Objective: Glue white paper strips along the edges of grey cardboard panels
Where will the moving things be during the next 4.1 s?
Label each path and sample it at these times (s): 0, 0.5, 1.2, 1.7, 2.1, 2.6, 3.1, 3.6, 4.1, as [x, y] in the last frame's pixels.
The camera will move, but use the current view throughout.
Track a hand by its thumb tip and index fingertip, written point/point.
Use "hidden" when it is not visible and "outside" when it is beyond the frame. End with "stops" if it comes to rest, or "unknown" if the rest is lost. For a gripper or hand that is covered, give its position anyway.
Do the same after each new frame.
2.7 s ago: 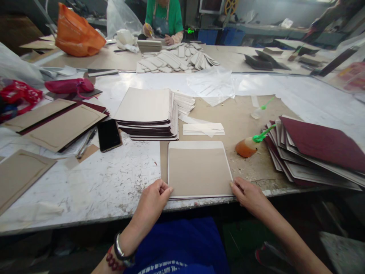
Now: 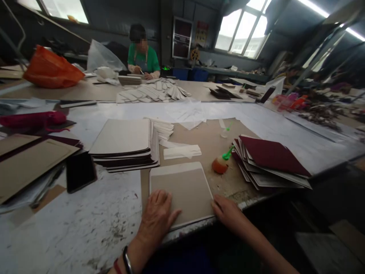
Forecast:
left hand: [178, 206]/[171, 194] [174, 206]/[172, 191] [184, 225]/[174, 192] [184, 223]/[174, 193] [184, 227]/[174, 193] [182, 224]/[174, 193] [182, 225]/[174, 193] [182, 227]/[174, 193] [181, 223]/[175, 194]
right hand: [213, 201]/[212, 208] [212, 202]/[215, 209] [213, 202]/[216, 210] [213, 202]/[215, 210] [212, 202]/[214, 209] [212, 202]/[215, 209] [212, 202]/[214, 210] [211, 202]/[214, 208] [215, 188]/[213, 192]

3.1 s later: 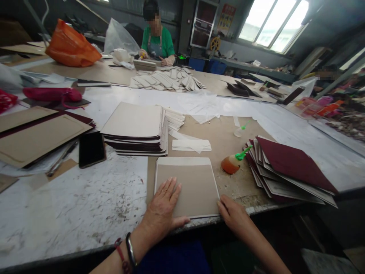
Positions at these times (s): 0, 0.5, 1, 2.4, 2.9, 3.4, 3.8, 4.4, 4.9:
left hand: [185, 219]/[180, 186] [185, 221]/[180, 186] [184, 217]/[182, 187] [185, 219]/[182, 188] [185, 219]/[182, 187] [185, 190]/[178, 170] [185, 190]/[180, 169] [144, 189]/[146, 175] [157, 213]/[155, 188]
right hand: [220, 202]/[220, 211] [218, 202]/[221, 209] [224, 188]/[221, 192] [215, 174]/[217, 167] [186, 184]/[192, 167] [187, 184]/[192, 167] [189, 183]/[193, 167] [198, 150]/[199, 150] [213, 172]/[216, 176]

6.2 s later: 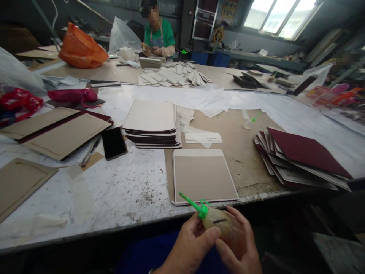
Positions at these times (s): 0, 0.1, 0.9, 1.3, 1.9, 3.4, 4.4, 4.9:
glue bottle with green nozzle: [225, 228] [226, 229] [216, 224] [216, 223] [226, 225] [232, 225] [278, 228] [264, 204]
left hand: [219, 233]/[221, 215] [220, 236]/[223, 219] [171, 208]/[178, 201] stops
right hand: [222, 235]/[231, 211] [226, 232]/[232, 212] [210, 227]/[217, 206] [212, 227]/[217, 208] [221, 227]/[228, 209] [227, 226]/[234, 209] [272, 225]/[283, 215] [282, 200]/[265, 194]

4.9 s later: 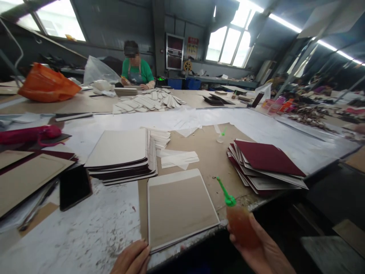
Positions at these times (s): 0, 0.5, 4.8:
glue bottle with green nozzle: [240, 225] [212, 170] [211, 182]
white paper strip: [175, 159] [175, 159] [140, 221]
left hand: [141, 261]/[151, 250] [165, 193]/[168, 185] [125, 213]/[146, 210]
right hand: [252, 217]/[238, 212] [214, 169]/[214, 163] [149, 233]/[149, 223]

